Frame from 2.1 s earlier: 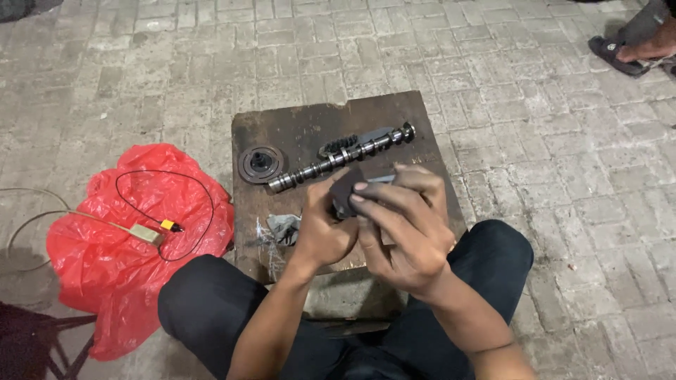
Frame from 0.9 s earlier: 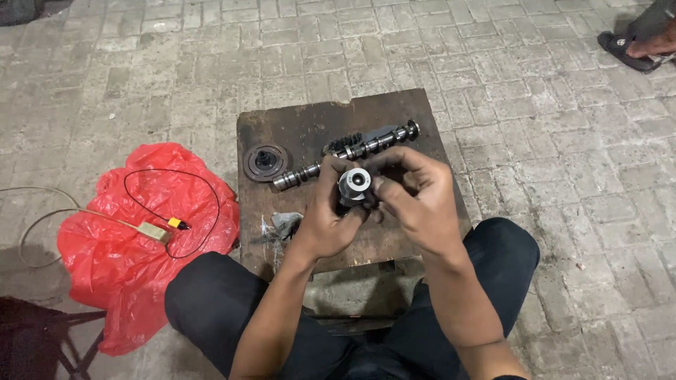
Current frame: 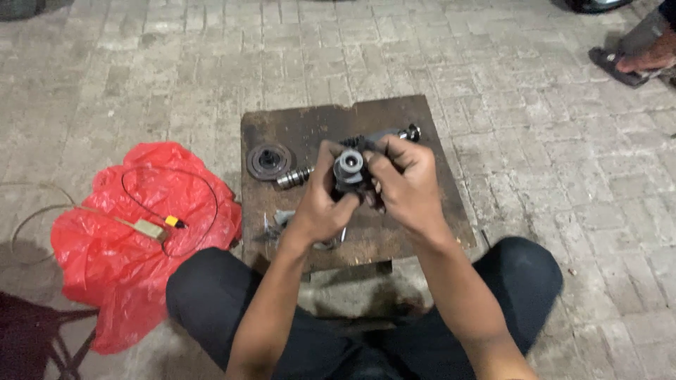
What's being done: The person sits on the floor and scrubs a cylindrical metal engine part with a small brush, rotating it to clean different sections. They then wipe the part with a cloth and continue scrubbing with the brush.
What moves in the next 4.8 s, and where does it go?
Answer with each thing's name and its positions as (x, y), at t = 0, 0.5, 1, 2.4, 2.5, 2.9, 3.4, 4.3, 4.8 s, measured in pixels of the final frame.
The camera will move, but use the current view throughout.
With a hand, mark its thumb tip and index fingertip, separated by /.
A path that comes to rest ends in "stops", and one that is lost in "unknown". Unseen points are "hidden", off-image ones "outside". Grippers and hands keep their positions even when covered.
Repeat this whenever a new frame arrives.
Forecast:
grey steel camshaft: (350, 175) (321, 135) (304, 90) (266, 105) (267, 106) (274, 109) (284, 118) (278, 107) (297, 110)
dark piece of sandpaper: (374, 188) (380, 150) (348, 194) (346, 190) (343, 190) (332, 193) (333, 192) (334, 190) hidden
left hand: (354, 195)/(357, 164) (347, 135)/(330, 117) (339, 68)/(321, 80) (304, 108)/(272, 107) (311, 114)/(277, 113) (321, 114)/(285, 120) (322, 121)/(300, 119) (313, 109)/(291, 108) (332, 111)/(310, 110)
right hand: (369, 154)/(364, 169) (356, 148)/(365, 139) (332, 196)/(331, 190) (340, 198)/(336, 196) (336, 194)/(333, 193) (321, 194)/(317, 188) (315, 187)/(314, 188) (317, 196)/(322, 196) (309, 186)/(322, 192)

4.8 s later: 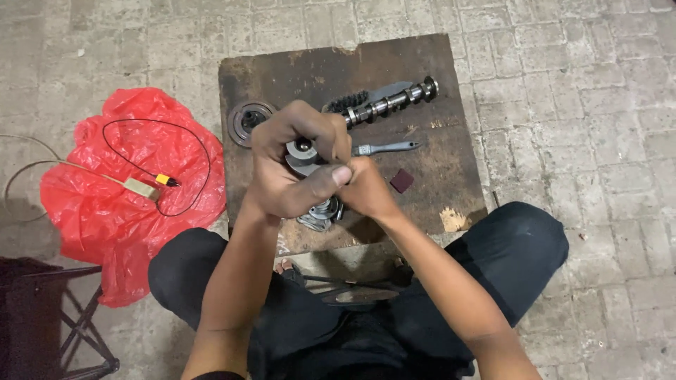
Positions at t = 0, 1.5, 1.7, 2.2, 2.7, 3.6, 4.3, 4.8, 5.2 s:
grey steel camshaft: (304, 164) (283, 154) (286, 154) (295, 157) (301, 162) (299, 154) (329, 168) (336, 157) (326, 154)
dark piece of sandpaper: hidden (351, 189) (351, 188) (356, 195) (375, 176) (356, 186) (372, 191) (367, 191) (364, 193)
left hand: (347, 167)/(321, 159) (282, 95)/(267, 88) (284, 92)/(267, 91) (293, 91)/(289, 102) (324, 117)/(295, 71) (315, 99)/(283, 78) (368, 138)/(343, 135) (377, 128)/(352, 128) (365, 124)/(339, 123)
right hand: (319, 183)/(332, 188) (332, 187)/(333, 183) (337, 186)/(336, 184) (340, 196)/(346, 194) (361, 178)/(365, 176) (352, 191)/(354, 188) (359, 198)/(368, 193) (353, 183)/(369, 203) (345, 197)/(357, 205)

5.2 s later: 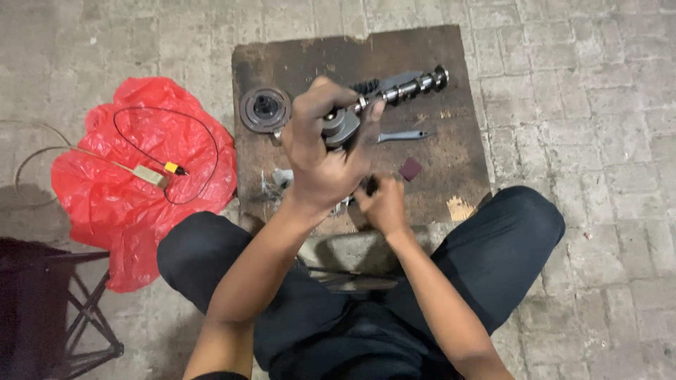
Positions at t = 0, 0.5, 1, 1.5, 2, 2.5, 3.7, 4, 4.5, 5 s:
grey steel camshaft: (340, 133) (342, 138) (338, 131) (333, 136) (307, 145) (324, 144) (316, 142) (317, 143) (320, 146) (312, 142)
dark piece of sandpaper: (370, 186) (367, 195) (368, 185) (387, 174) (393, 178) (390, 179) (360, 216) (364, 205) (364, 202) (377, 187)
left hand: (380, 104)/(354, 102) (380, 108)/(357, 108) (377, 100)/(355, 98) (379, 110)/(348, 103) (355, 123)/(316, 128) (362, 140)/(347, 94) (342, 151)/(333, 118) (341, 152)/(336, 121) (348, 143)/(343, 126) (342, 139)/(334, 123)
right hand: (351, 189)/(363, 197) (356, 195)/(365, 197) (353, 184)/(362, 189) (379, 176)/(392, 179) (386, 181)/(393, 180) (388, 182)/(394, 179) (359, 225)/(353, 210) (360, 210)/(356, 202) (357, 211)/(361, 201) (373, 188)/(380, 189)

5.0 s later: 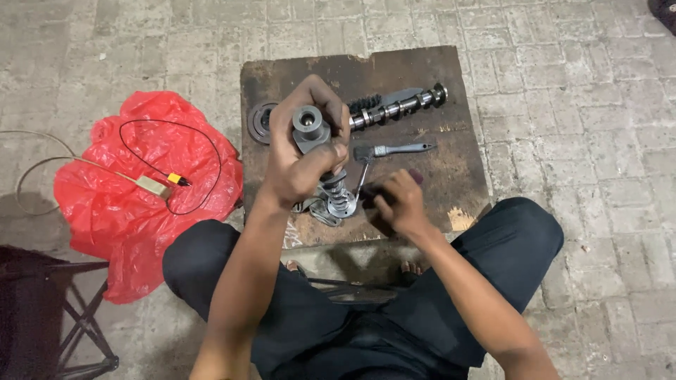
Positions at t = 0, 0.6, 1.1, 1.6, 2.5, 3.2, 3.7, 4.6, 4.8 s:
grey steel camshaft: (317, 145) (316, 143) (316, 143) (309, 152) (295, 149) (319, 144) (293, 150) (297, 146) (297, 145)
dark piece of sandpaper: (376, 194) (357, 212) (354, 211) (373, 184) (383, 184) (352, 210) (346, 194) stops
left hand: (345, 142)/(338, 127) (345, 145)/(335, 131) (339, 150)/(329, 125) (328, 151)/(314, 125) (311, 107)/(281, 104) (365, 128)/(348, 118) (332, 129)/(310, 120) (331, 118)/(314, 114) (334, 117)/(315, 113)
right hand: (372, 195)/(379, 196) (352, 220)/(360, 216) (351, 218)/(348, 207) (376, 191)/(376, 177) (379, 192)/(381, 173) (346, 213)/(343, 209) (339, 205)/(337, 192) (343, 198)/(338, 191) (341, 208)/(341, 183)

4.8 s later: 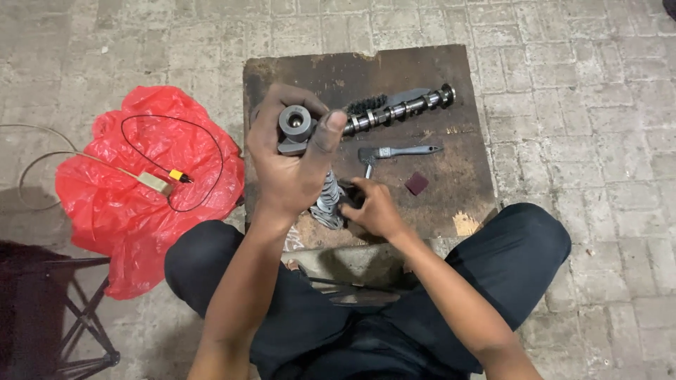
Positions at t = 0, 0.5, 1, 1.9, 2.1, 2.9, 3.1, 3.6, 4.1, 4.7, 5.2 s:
grey steel camshaft: (301, 147) (303, 147) (291, 153) (310, 168) (304, 161) (313, 129) (310, 131) (312, 131) (306, 131) (301, 131) (300, 127)
dark piece of sandpaper: (352, 195) (348, 194) (386, 178) (369, 190) (371, 190) (355, 214) (357, 213) (357, 214) (360, 212) (353, 213) (353, 212)
slim chrome metal rod tool: (368, 172) (368, 172) (368, 172) (368, 172) (373, 171) (376, 183) stops
left hand: (339, 118)/(320, 113) (344, 120)/(320, 117) (312, 123)/(296, 113) (349, 149)/(331, 159) (341, 138)/(325, 147) (339, 99)/(332, 114) (331, 98)/(332, 120) (336, 96)/(334, 116) (332, 98)/(330, 117) (314, 87)/(316, 102) (320, 86)/(321, 122)
right hand: (344, 207)/(345, 182) (345, 194)/(342, 180) (375, 178)/(379, 173) (360, 192)/(359, 185) (370, 192)/(374, 184) (348, 213)/(355, 211) (349, 219)/(357, 215) (351, 223)/(355, 218) (353, 213)/(359, 207) (350, 218)/(348, 209) (348, 220)/(347, 212)

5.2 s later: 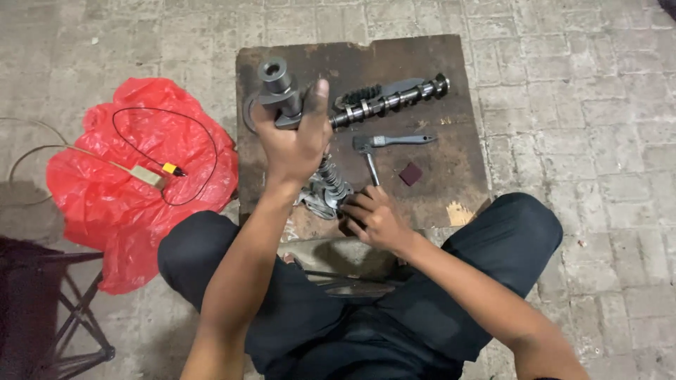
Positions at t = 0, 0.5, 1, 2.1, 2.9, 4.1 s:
grey steel camshaft: (297, 123) (293, 134) (313, 133) (298, 127) (297, 132) (300, 136)
dark piece of sandpaper: (348, 210) (386, 174) (382, 174) (346, 212) (355, 205) (350, 213)
left hand: (317, 83)/(318, 119) (307, 96)/(297, 79) (345, 121)/(334, 124) (315, 109)/(312, 92) (314, 101)/(310, 103) (312, 118)/(307, 101)
right hand: (343, 218)/(341, 210) (381, 180)/(377, 167) (369, 179)/(373, 176) (352, 220)/(348, 211) (346, 207)/(354, 207) (351, 218)/(348, 212)

